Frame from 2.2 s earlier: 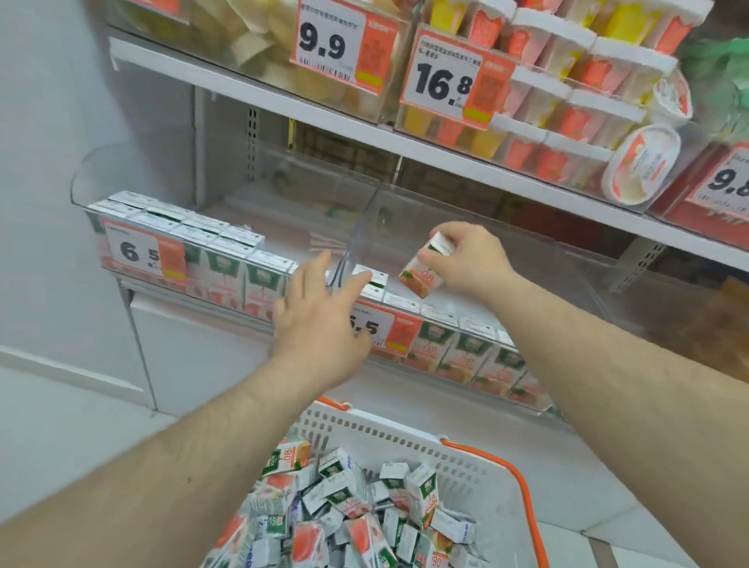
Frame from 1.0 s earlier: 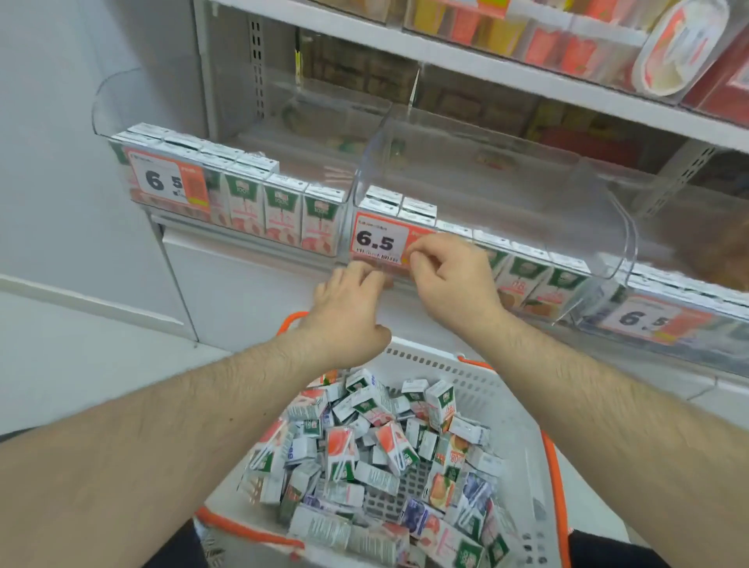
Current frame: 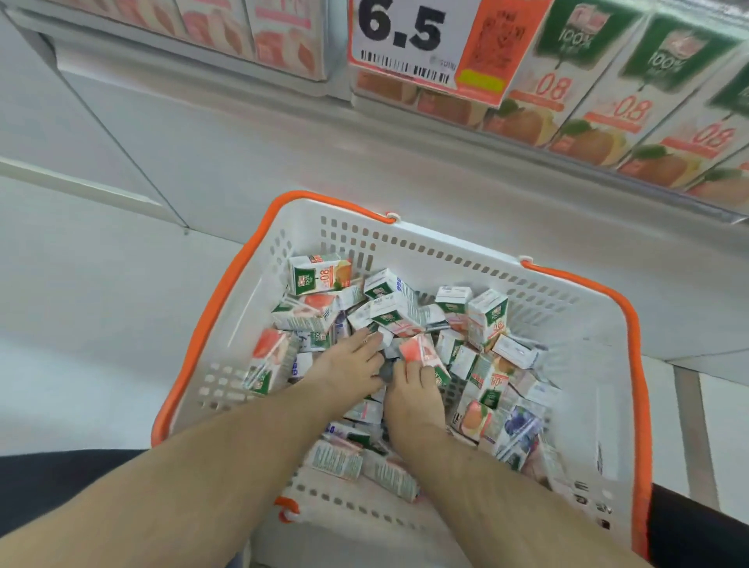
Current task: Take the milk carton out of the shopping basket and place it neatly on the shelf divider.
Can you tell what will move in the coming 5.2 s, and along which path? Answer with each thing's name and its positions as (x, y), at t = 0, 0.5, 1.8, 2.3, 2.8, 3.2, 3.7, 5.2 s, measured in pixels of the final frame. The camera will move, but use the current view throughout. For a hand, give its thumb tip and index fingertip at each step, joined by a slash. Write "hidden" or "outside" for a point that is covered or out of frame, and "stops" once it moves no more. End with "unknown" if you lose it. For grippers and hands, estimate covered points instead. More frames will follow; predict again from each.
peach juice carton: hidden (405, 383) outside outside outside outside outside outside
peach juice carton: (372, 355) (390, 338) hidden outside outside outside outside outside
left hand: (348, 383)/(377, 369) (380, 348)/(391, 323) unknown
right hand: (397, 406)/(401, 380) (398, 390)/(425, 377) outside outside outside outside outside outside

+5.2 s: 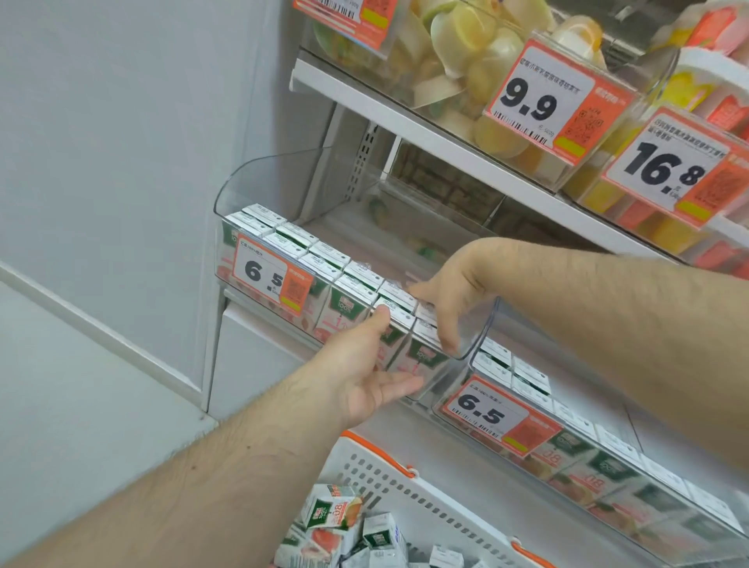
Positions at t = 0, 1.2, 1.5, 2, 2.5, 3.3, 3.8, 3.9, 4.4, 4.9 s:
purple grape juice carton: hidden hidden outside outside outside outside (540, 554) (508, 544) outside outside
peach juice carton: hidden hidden outside outside outside outside outside outside (581, 554) (555, 500)
left hand: (392, 303)/(391, 324) (418, 374)/(414, 383) (412, 558)/outside outside outside outside (518, 491)/(495, 460) (500, 463)/(487, 461) (570, 542)/(546, 565) (505, 522)/(505, 491)
right hand: (454, 354)/(410, 317) (432, 309)/(430, 310) (472, 477)/(457, 469) outside outside outside (663, 545)/(589, 564) (673, 540)/(580, 551) (568, 530)/(518, 521) (552, 477)/(510, 437)

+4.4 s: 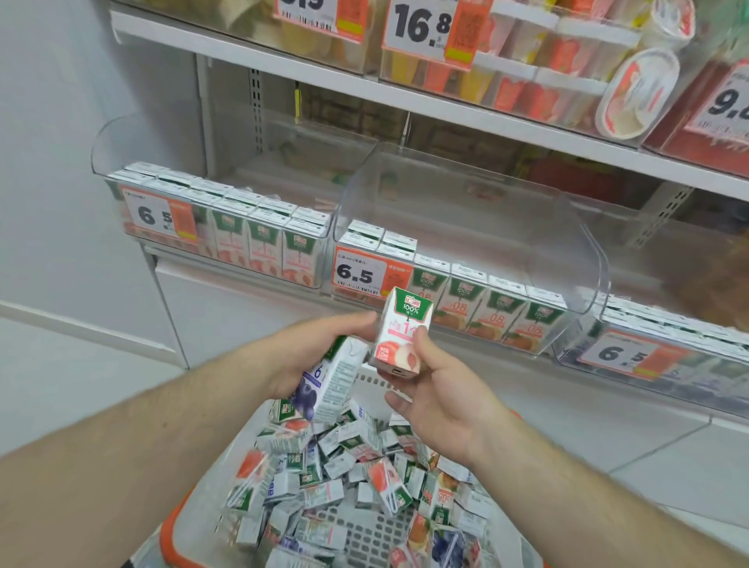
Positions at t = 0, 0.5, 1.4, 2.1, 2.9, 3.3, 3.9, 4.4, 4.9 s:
purple grape juice carton: (329, 379) (261, 345) (162, 245) (162, 244) (146, 243) (290, 274) (537, 310) (680, 257) outside
peach juice carton: (401, 333) (348, 289) (188, 139) (166, 164) stops
left hand: (385, 323)/(389, 352) (330, 319)/(342, 307) (165, 171)/(127, 192) (172, 182)/(118, 183) (156, 175)/(172, 212) (293, 206)/(326, 238) (511, 344)/(513, 316) (614, 290)/(588, 243) (690, 364)/(709, 319)
right hand: (411, 330)/(379, 337) (360, 282)/(356, 277) (192, 138)/(214, 132) (170, 167)/(176, 191) (186, 122)/(190, 147) (283, 285)/(307, 265) (507, 315)/(518, 276) (650, 260)/(673, 243) outside

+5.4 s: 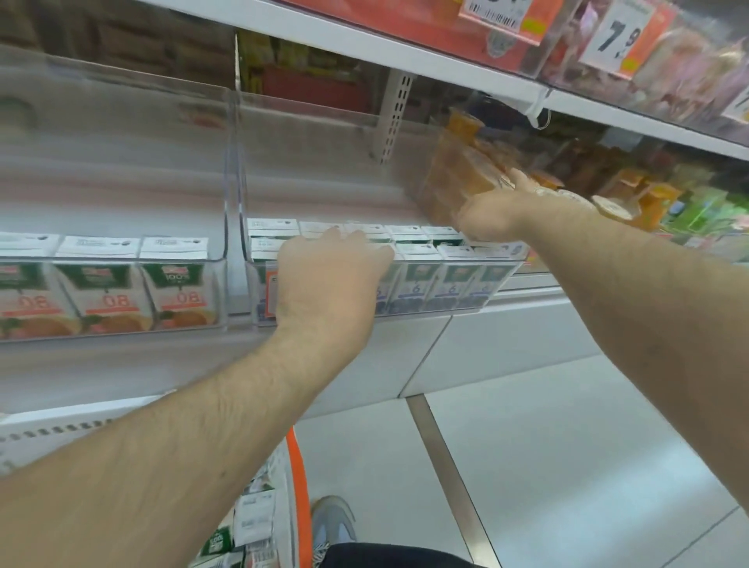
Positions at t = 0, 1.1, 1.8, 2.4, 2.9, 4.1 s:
left hand: (360, 283)/(391, 229) (334, 303)/(336, 245) outside/(83, 522) outside/(130, 543) outside outside
right hand: (474, 214)/(462, 222) (372, 187)/(393, 236) (150, 538)/(167, 547) (126, 553)/(172, 548) (51, 421)/outside outside

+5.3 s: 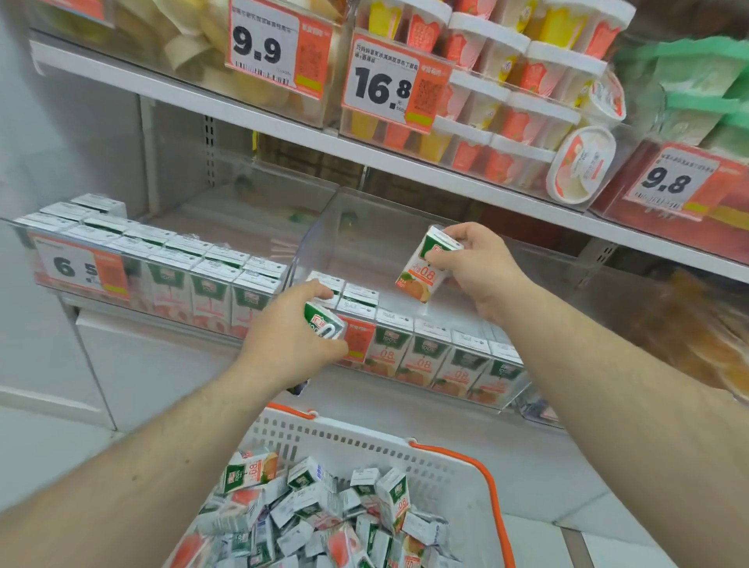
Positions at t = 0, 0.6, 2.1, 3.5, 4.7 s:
purple grape juice carton: (318, 336) (326, 340) (347, 370) (551, 327) (544, 336)
orange juice carton: (427, 263) (396, 304) hidden (396, 305) (396, 305)
left hand: (341, 338)/(337, 290) (347, 351)/(338, 298) (333, 354)/(367, 367) (564, 370)/(537, 348) (466, 483)/(463, 464)
right hand: (427, 258)/(437, 240) (396, 309)/(392, 304) (339, 383)/(361, 321) (555, 341)/(543, 334) (509, 440)/(502, 448)

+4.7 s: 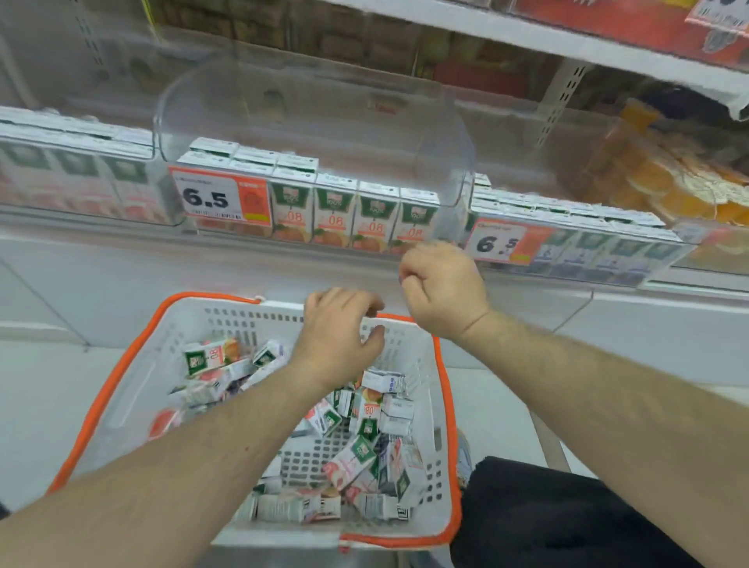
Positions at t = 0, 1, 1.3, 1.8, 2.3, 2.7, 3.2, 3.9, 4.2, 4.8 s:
orange juice carton: hidden hidden hidden (308, 419) (248, 353) (143, 287) (153, 265) outside outside outside
peach juice carton: (350, 461) (344, 467) (342, 468) (356, 408) (299, 372) (227, 320) outside outside outside outside
left hand: (381, 324)/(380, 310) (332, 519)/(320, 492) (355, 517)/(331, 507) (299, 438)/(312, 418) (246, 352)/(290, 341) (113, 310)/(230, 287) (138, 309)/(182, 265) outside outside outside
right hand: (409, 274)/(409, 286) (347, 477)/(335, 456) (351, 489)/(344, 463) (358, 405)/(350, 395) (322, 322)/(293, 353) (281, 309)/(268, 311) (190, 222)/(184, 175) (52, 173)/outside (58, 152)/outside (2, 58)/outside

